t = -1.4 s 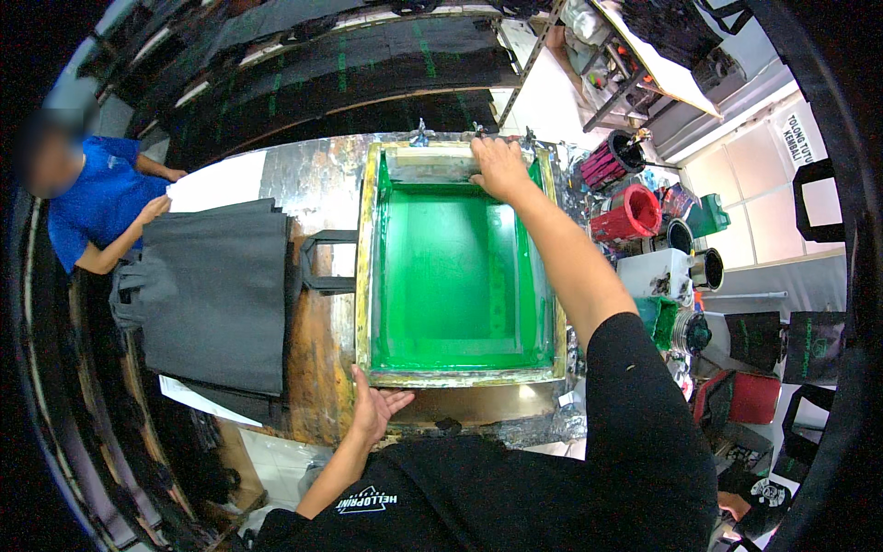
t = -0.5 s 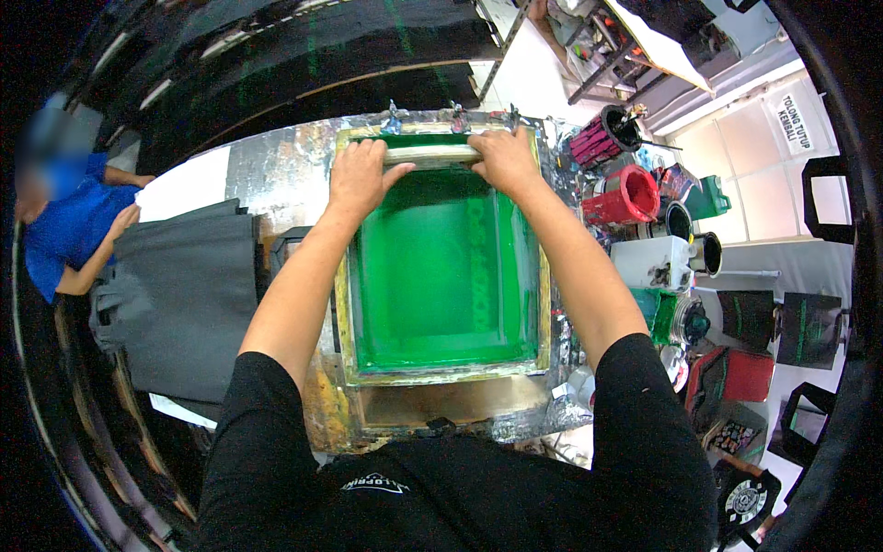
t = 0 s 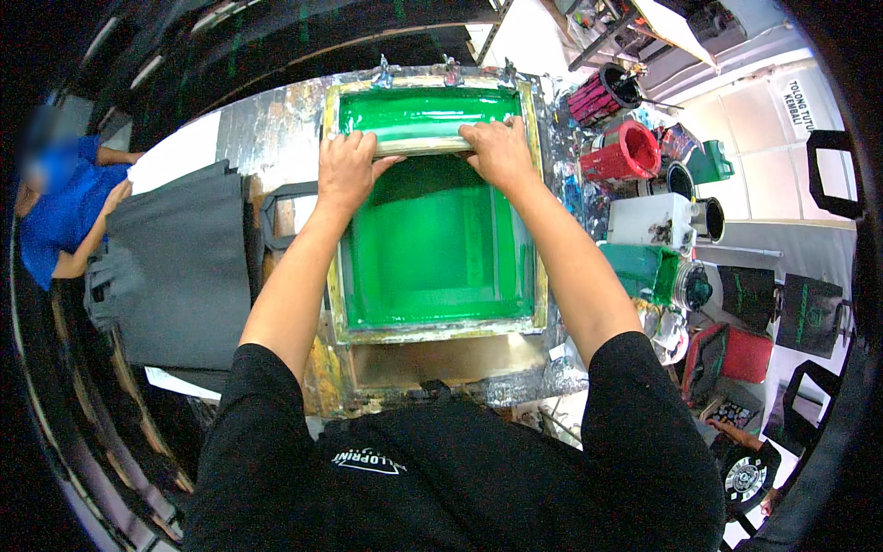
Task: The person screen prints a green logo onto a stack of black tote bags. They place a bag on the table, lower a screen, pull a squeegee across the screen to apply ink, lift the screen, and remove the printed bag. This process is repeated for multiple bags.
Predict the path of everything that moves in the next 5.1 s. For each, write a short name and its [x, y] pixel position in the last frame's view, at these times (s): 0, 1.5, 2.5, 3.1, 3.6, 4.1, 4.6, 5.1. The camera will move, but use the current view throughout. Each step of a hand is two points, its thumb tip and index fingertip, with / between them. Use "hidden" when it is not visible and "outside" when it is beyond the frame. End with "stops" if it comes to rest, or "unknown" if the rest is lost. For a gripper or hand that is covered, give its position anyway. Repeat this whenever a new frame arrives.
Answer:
wooden squeegee: [421, 145] [432, 316] [425, 307] [424, 86] [422, 87] [407, 44] [420, 35] [409, 44]
green printing screen with wooden frame: [435, 214] [436, 203] [439, 206] [448, 161] [452, 157] [442, 119] [442, 108] [420, 115]
black tote bag: hidden hidden hidden [439, 241] [441, 226] [291, 273] [203, 295] [42, 193]
left hand: [396, 158]/[368, 149] [365, 335]/[329, 294] [341, 323]/[295, 284] [356, 277]/[307, 267] [355, 264]/[329, 250] [168, 279]/[154, 257] [148, 324]/[136, 333] [202, 368]/[195, 367]
right hand: [471, 155]/[465, 138] [471, 332]/[465, 312] [481, 314]/[488, 275] [482, 95]/[553, 46] [466, 91]/[549, 52] [472, 53]/[549, 13] [520, 54]/[581, 23] [504, 65]/[571, 41]

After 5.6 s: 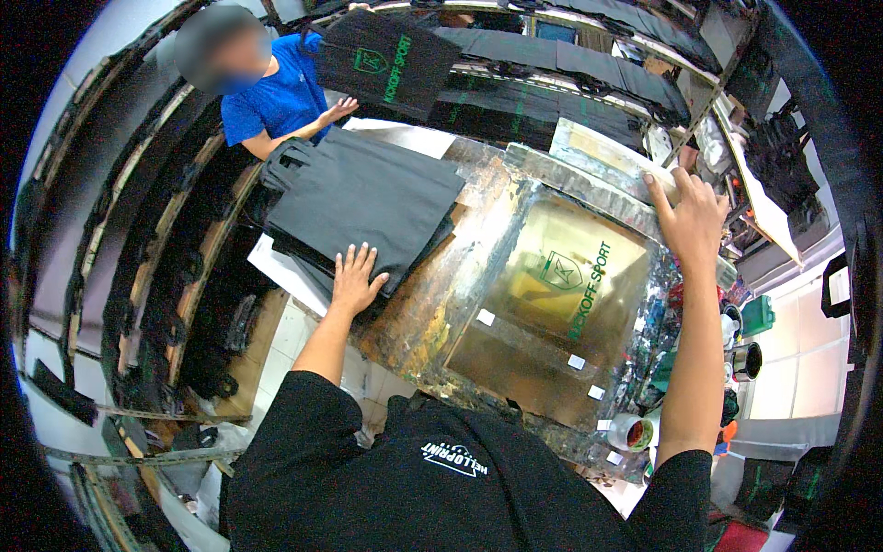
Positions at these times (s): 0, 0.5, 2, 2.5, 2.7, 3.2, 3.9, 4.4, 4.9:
wooden squeegee: [621, 161] [622, 161] [622, 167] [571, 280] [559, 305] [556, 308] [575, 231] [586, 202] [583, 210]
green printing screen with wooden frame: [607, 196] [606, 198] [607, 209] [577, 251] [575, 267] [572, 273] stops
black tote bag: [362, 207] [470, 233] [571, 278] hidden hidden hidden hidden hidden hidden
left hand: [385, 275]/[372, 248] [485, 288]/[476, 267] [558, 387]/[565, 342] [463, 261]/[495, 274] [469, 294]/[489, 307] [463, 296]/[488, 316] [458, 308]/[480, 327] [482, 316]/[473, 357] [571, 210]/[558, 191]
right hand: [649, 181]/[676, 179] [647, 177]/[674, 177] [644, 181]/[671, 185] [597, 310]/[615, 285] [589, 336]/[597, 306] [584, 340]/[597, 311] [599, 258]/[606, 232] [608, 226]/[615, 200] [606, 231]/[607, 217]

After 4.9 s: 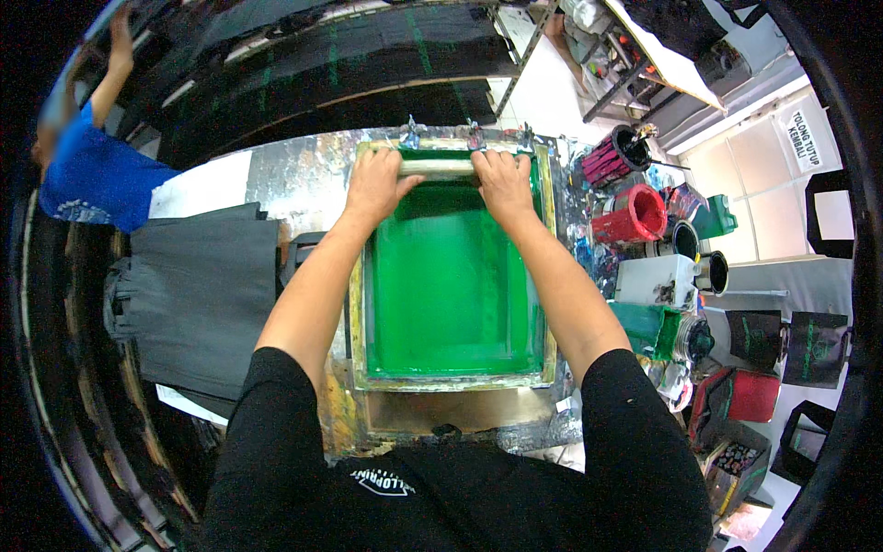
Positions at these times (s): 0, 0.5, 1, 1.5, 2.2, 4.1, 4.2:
wooden squeegee: [440, 168] [442, 205] [444, 321] [444, 354] [449, 375] [456, 164] [452, 164]
green printing screen with wooden frame: [453, 262] [453, 262] [453, 262] [453, 262] [457, 269] [464, 181] [465, 180]
left hand: [422, 179]/[396, 160] [420, 219]/[394, 207] [421, 332]/[398, 319] [418, 374]/[393, 340] [375, 385]/[342, 346] [189, 324]/[171, 296] [179, 326]/[162, 300]
right hand: [483, 178]/[477, 160] [490, 212]/[481, 197] [491, 320]/[484, 308] [487, 361]/[482, 345] [477, 392]/[489, 366] [508, 172]/[574, 141] [509, 173]/[577, 144]

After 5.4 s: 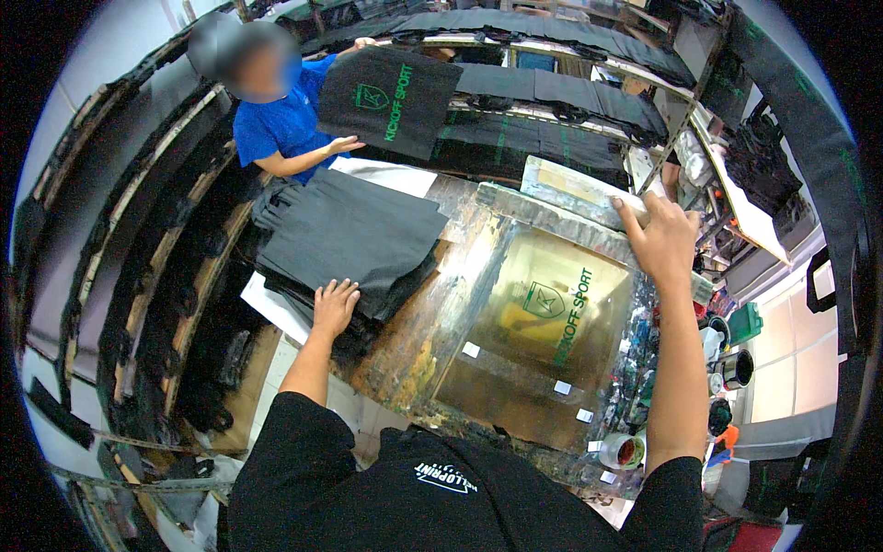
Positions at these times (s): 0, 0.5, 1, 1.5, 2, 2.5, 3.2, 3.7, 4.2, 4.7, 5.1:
wooden squeegee: [596, 195] [592, 195] [600, 203] [594, 204] [587, 210] [539, 337] [536, 358] [557, 279] [563, 240] [565, 243] [559, 258]
green printing screen with wooden frame: [586, 229] [581, 232] [585, 239] [583, 240] [575, 245] [554, 305] stops
black tote bag: [352, 235] [459, 277] [538, 305] [550, 312] [554, 313] hidden hidden hidden hidden hidden hidden
left hand: [357, 296]/[352, 283] [490, 338]/[486, 315] [528, 410]/[537, 361] [537, 422]/[547, 373] [528, 340]/[527, 319] [441, 331]/[465, 348] [444, 329]/[463, 349] [441, 338]/[461, 359] [448, 343]/[455, 383] [551, 245]/[539, 224] [546, 260]/[530, 246]
right hand: [619, 203]/[648, 217] [613, 201]/[643, 212] [612, 200]/[643, 209] [612, 203]/[642, 211] [605, 219]/[635, 224] [569, 362]/[577, 338] [566, 378]/[575, 355] [584, 297]/[587, 273] [586, 259]/[591, 235] [589, 267]/[591, 245] [586, 281]/[586, 260]

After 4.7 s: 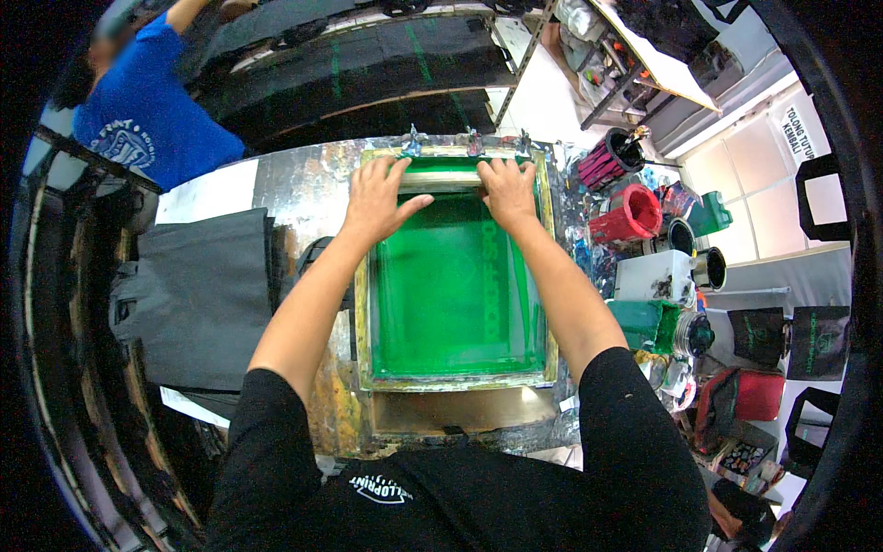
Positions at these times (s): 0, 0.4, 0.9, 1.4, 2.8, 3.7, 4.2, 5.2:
wooden squeegee: [444, 181] [444, 201] [447, 308] [451, 354] [467, 199] [467, 152] [476, 159] [459, 165]
green printing screen with wooden frame: [455, 268] [455, 268] [455, 268] [455, 268] [472, 212] [466, 184] [480, 194] [466, 184]
black tote bag: hidden hidden hidden hidden [479, 352] [296, 508] hidden hidden
black tote bag: [201, 299] [201, 299] [201, 299] [201, 299] [201, 299] [201, 299] [201, 299] [281, 307]
left hand: [425, 196]/[399, 173] [427, 211]/[399, 203] [427, 320]/[399, 312] [425, 373]/[400, 342] [375, 325]/[329, 309] [191, 281]/[184, 265] [215, 338]/[187, 335] [351, 346]/[342, 326]
right hand: [488, 193]/[482, 167] [490, 215]/[481, 189] [492, 308]/[486, 298] [492, 358]/[485, 343] [507, 218]/[562, 167] [517, 175]/[574, 141] [536, 177]/[587, 146] [512, 176]/[567, 149]

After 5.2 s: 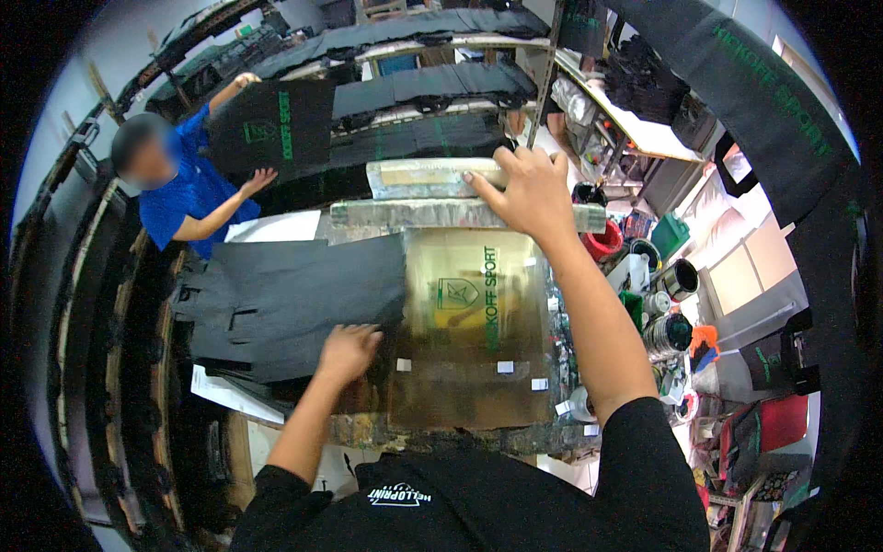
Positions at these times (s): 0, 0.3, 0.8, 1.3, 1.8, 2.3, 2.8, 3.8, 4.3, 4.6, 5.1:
wooden squeegee: [448, 179] [450, 185] [453, 182] [450, 184] [451, 184] [455, 268] [462, 320] [457, 242] [456, 221] [451, 225] [455, 254]
green printing screen with wooden frame: [464, 214] [463, 224] [467, 219] [466, 219] [470, 219] [466, 255] [465, 292] stops
black tote bag: [328, 304] [408, 305] [463, 295] [460, 297] [460, 296] [456, 332] hidden hidden hidden hidden hidden
left hand: [378, 339]/[372, 328] [465, 397]/[446, 352] [511, 395]/[501, 346] [507, 406]/[496, 356] [508, 406]/[496, 357] [317, 311]/[367, 307] [369, 357]/[406, 364] [372, 368]/[401, 375] [407, 339]/[398, 365] [442, 231]/[422, 217] [443, 261]/[421, 254]
right hand: [472, 180]/[505, 170] [472, 182]/[506, 170] [470, 181]/[506, 171] [472, 186]/[507, 172] [478, 186]/[510, 174] [483, 280]/[503, 249] [502, 339]/[501, 308] [487, 255]/[482, 228] [487, 231]/[483, 206] [487, 236]/[481, 219] [490, 256]/[483, 249]

